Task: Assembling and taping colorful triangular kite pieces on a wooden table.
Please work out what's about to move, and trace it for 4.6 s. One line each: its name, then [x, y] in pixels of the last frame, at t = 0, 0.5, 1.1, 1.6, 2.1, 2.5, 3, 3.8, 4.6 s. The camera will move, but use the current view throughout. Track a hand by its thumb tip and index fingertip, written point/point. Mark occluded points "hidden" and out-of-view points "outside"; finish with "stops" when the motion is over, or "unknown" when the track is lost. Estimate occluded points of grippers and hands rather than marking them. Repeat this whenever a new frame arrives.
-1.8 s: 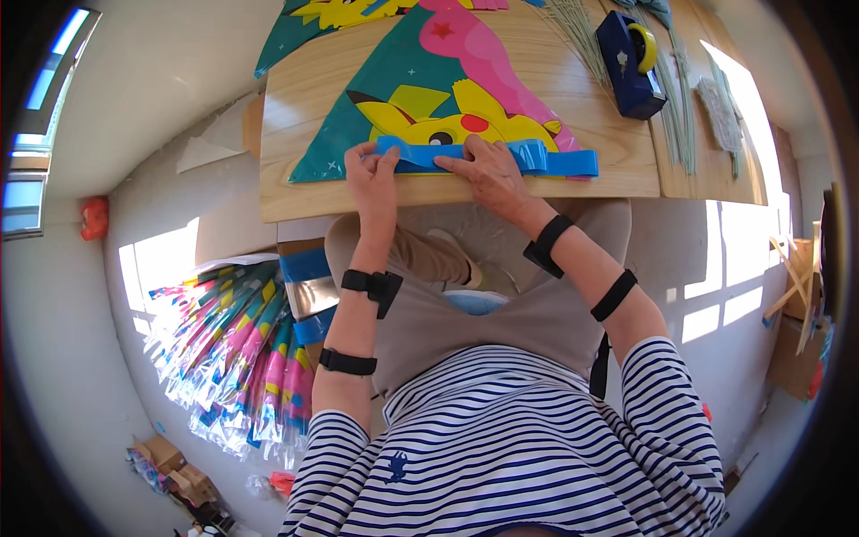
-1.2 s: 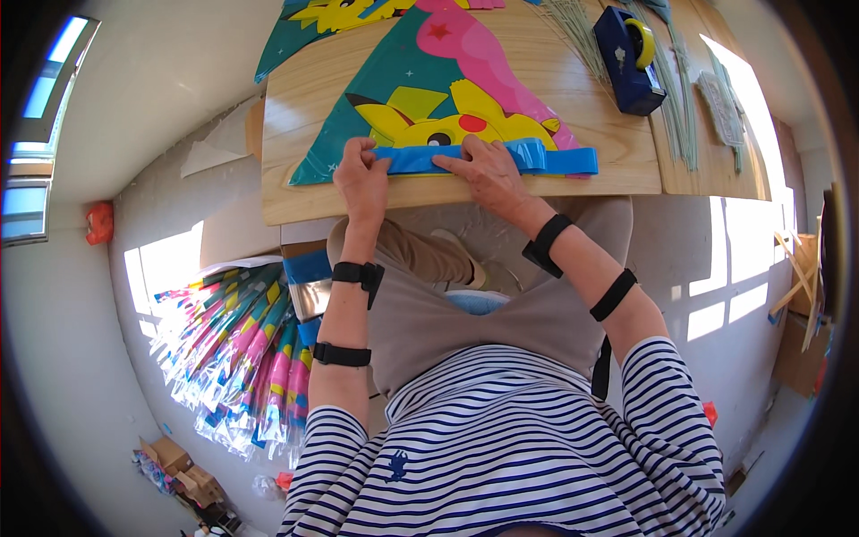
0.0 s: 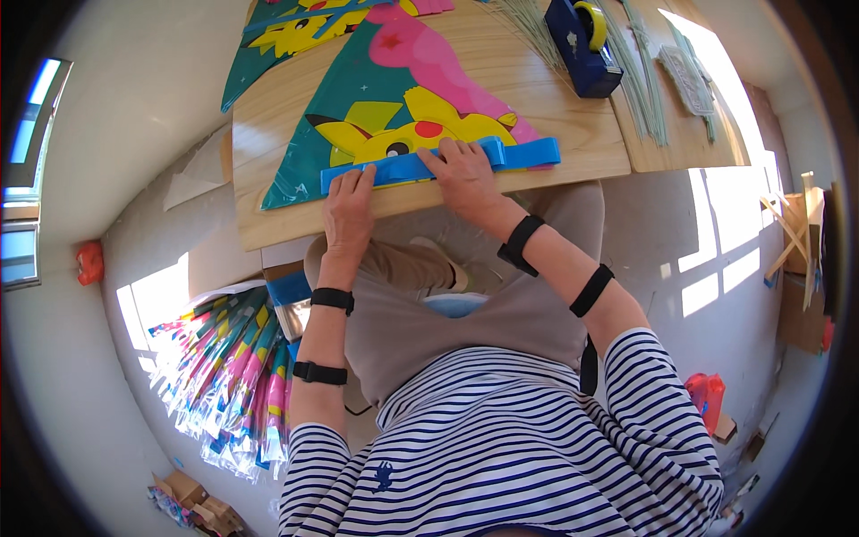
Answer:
right hand: [440, 172]/[422, 154] [493, 176]/[488, 131] [500, 169]/[493, 132] [485, 175]/[470, 132] [492, 168]/[480, 144] [490, 167]/[486, 148] [494, 159]/[492, 141] [489, 139]/[496, 135] [494, 141]/[493, 128]

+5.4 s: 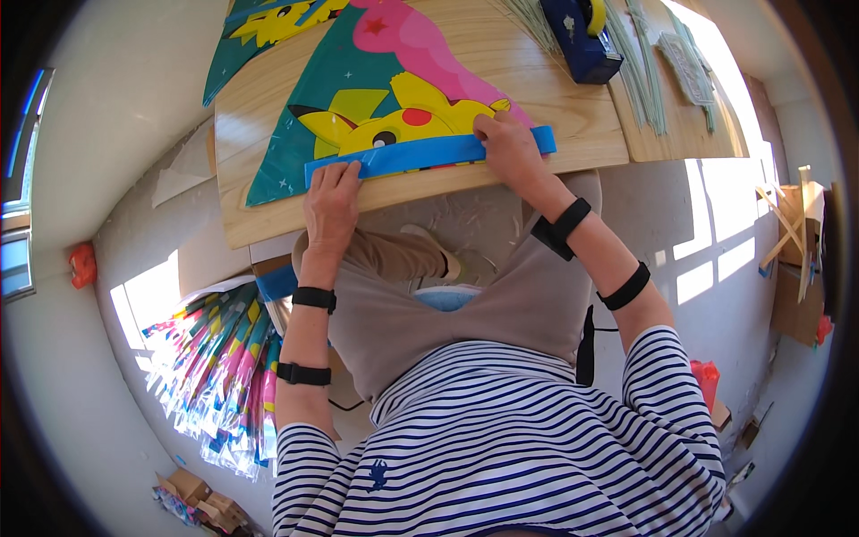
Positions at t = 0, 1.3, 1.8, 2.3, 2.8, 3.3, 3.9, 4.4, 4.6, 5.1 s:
left hand: [356, 183]/[356, 164] [351, 181]/[351, 172] [330, 176]/[334, 168] [332, 148]/[329, 148] [335, 147]/[328, 143] [393, 171]/[386, 138] [407, 181]/[393, 135] [404, 181]/[393, 135] [409, 182]/[396, 136] [390, 174]/[387, 136]
right hand: [487, 138]/[480, 134] [475, 159]/[472, 145] [480, 147]/[480, 145] [474, 125]/[477, 117] [481, 122]/[475, 120] [479, 123]/[470, 117] [519, 110]/[526, 101] [523, 111]/[532, 111] [526, 112]/[533, 109] [409, 183]/[412, 123]

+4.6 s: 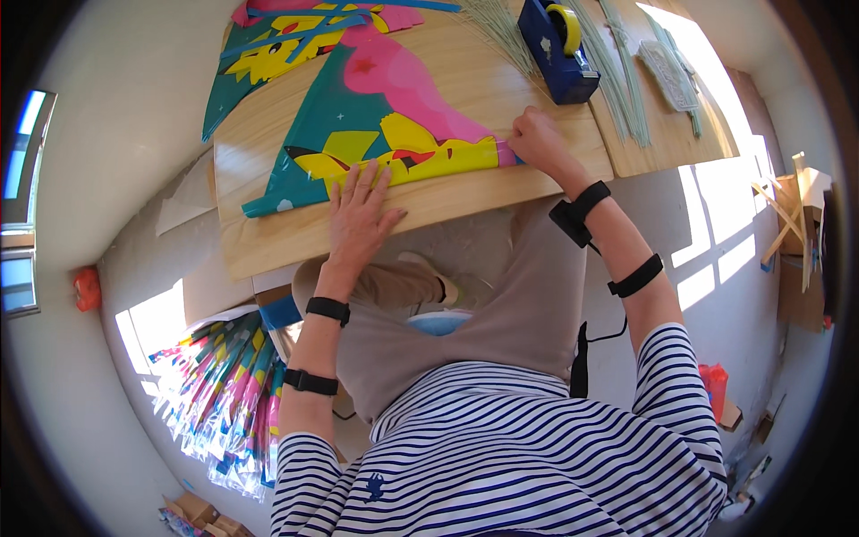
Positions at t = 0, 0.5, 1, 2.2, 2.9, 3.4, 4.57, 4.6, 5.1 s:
teal and pink triangular Pikachu kite with blue tails: [377, 125] [368, 127] [369, 127] [367, 129] [366, 147] [370, 144] [377, 142] stops
left hand: [402, 213]/[387, 170] [383, 207]/[378, 170] [266, 200]/[265, 197] [305, 213]/[290, 187] [308, 244]/[297, 218] [309, 245]/[276, 210] [394, 245]/[373, 189] stops
right hand: [512, 138]/[519, 134] [401, 214]/[402, 156] [405, 217]/[407, 156] [404, 219]/[405, 159] [401, 247]/[404, 179] [404, 244]/[403, 177] [509, 159]/[515, 155] [509, 160]/[515, 154] [428, 236]/[438, 173]

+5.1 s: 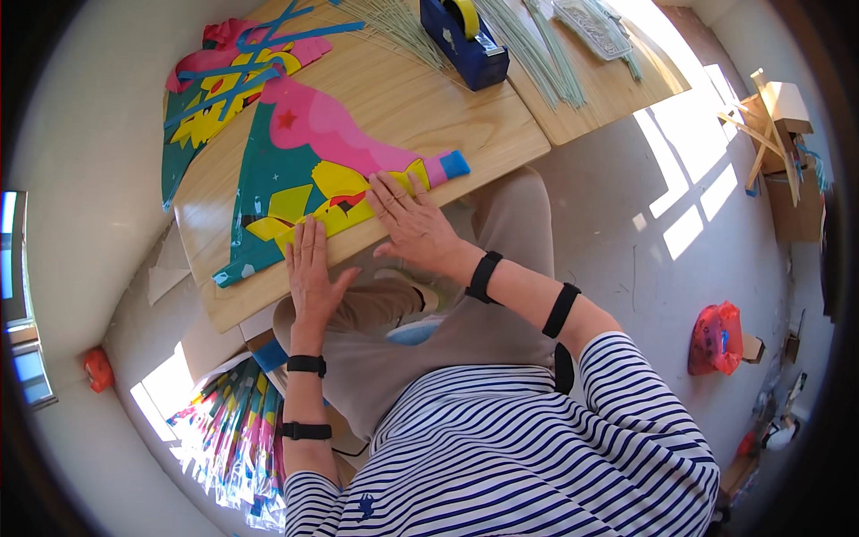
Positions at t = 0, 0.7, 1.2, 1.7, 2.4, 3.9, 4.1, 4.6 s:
thin pale green kite rod: hidden hidden hidden hidden hidden [630, 169] [623, 198] [310, 219]
right hand: [378, 255]/[371, 194] [427, 201]/[440, 140] [537, 91]/[547, 90] [526, 88]/[531, 87] [563, 81]/[562, 77] [644, 207]/[644, 205] [627, 232]/[626, 232] [406, 186]/[399, 184]

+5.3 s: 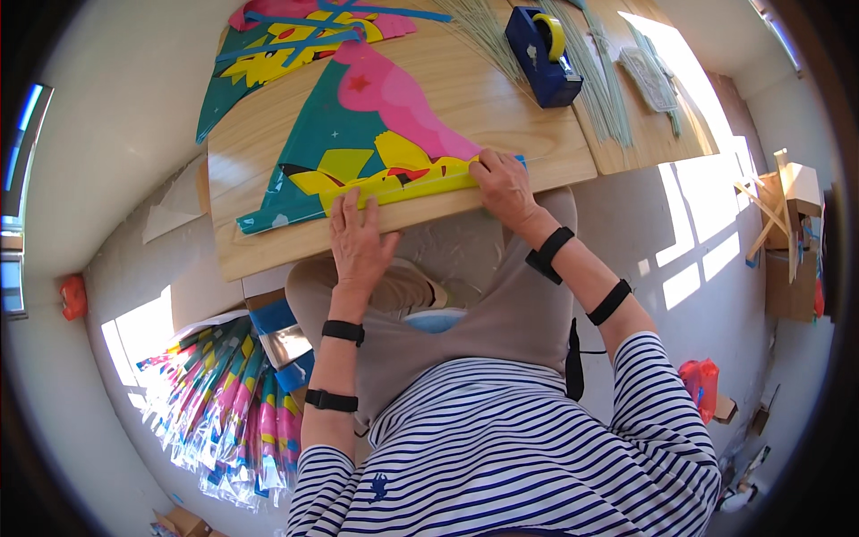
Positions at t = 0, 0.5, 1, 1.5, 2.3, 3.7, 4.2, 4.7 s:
piece of clear tape: hidden hidden hidden hidden hidden [563, 73] [565, 91] [569, 97]
right hand: [481, 177]/[477, 170] [485, 176]/[483, 171] [485, 177]/[480, 168] [480, 178]/[476, 167] [417, 243]/[406, 183] [563, 64]/[567, 73] [573, 94]/[569, 96] [585, 99]/[575, 103]

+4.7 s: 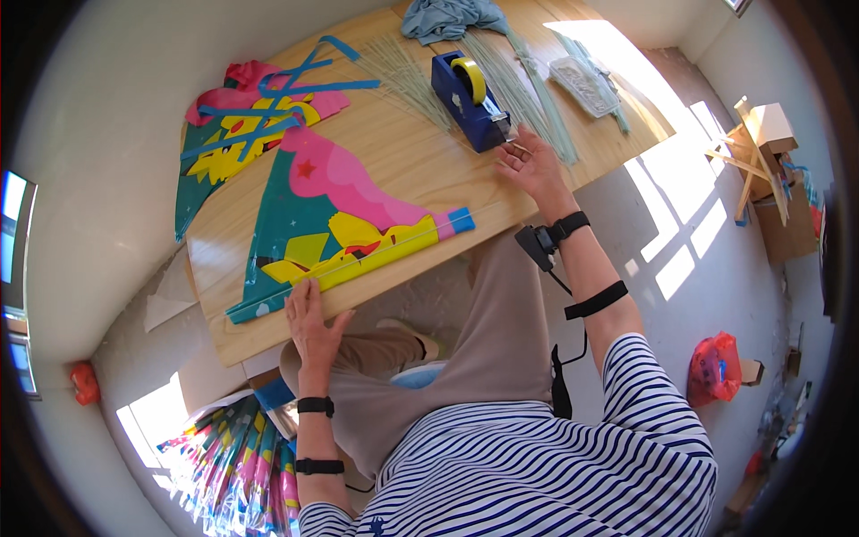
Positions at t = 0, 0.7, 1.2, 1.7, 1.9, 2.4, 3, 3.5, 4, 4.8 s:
piece of clear tape: [506, 132] [508, 141] [391, 201] [344, 261] [345, 262] [343, 264] [346, 261] hidden hidden hidden
left hand: [346, 314]/[313, 280] [348, 314]/[313, 279] [355, 309]/[318, 277] [356, 305]/[314, 274] [357, 306]/[319, 272] [359, 308]/[333, 274] [358, 309]/[333, 275] [357, 309]/[333, 274] [351, 299]/[332, 273] [278, 246]/[262, 240]
right hand: [521, 129]/[514, 135] [509, 145]/[510, 148] [395, 197]/[397, 203] [348, 258]/[353, 262] [354, 258]/[359, 263] [356, 257]/[363, 262] [354, 233]/[358, 243] [341, 268]/[339, 264] [352, 278]/[341, 265] [353, 306]/[346, 270]

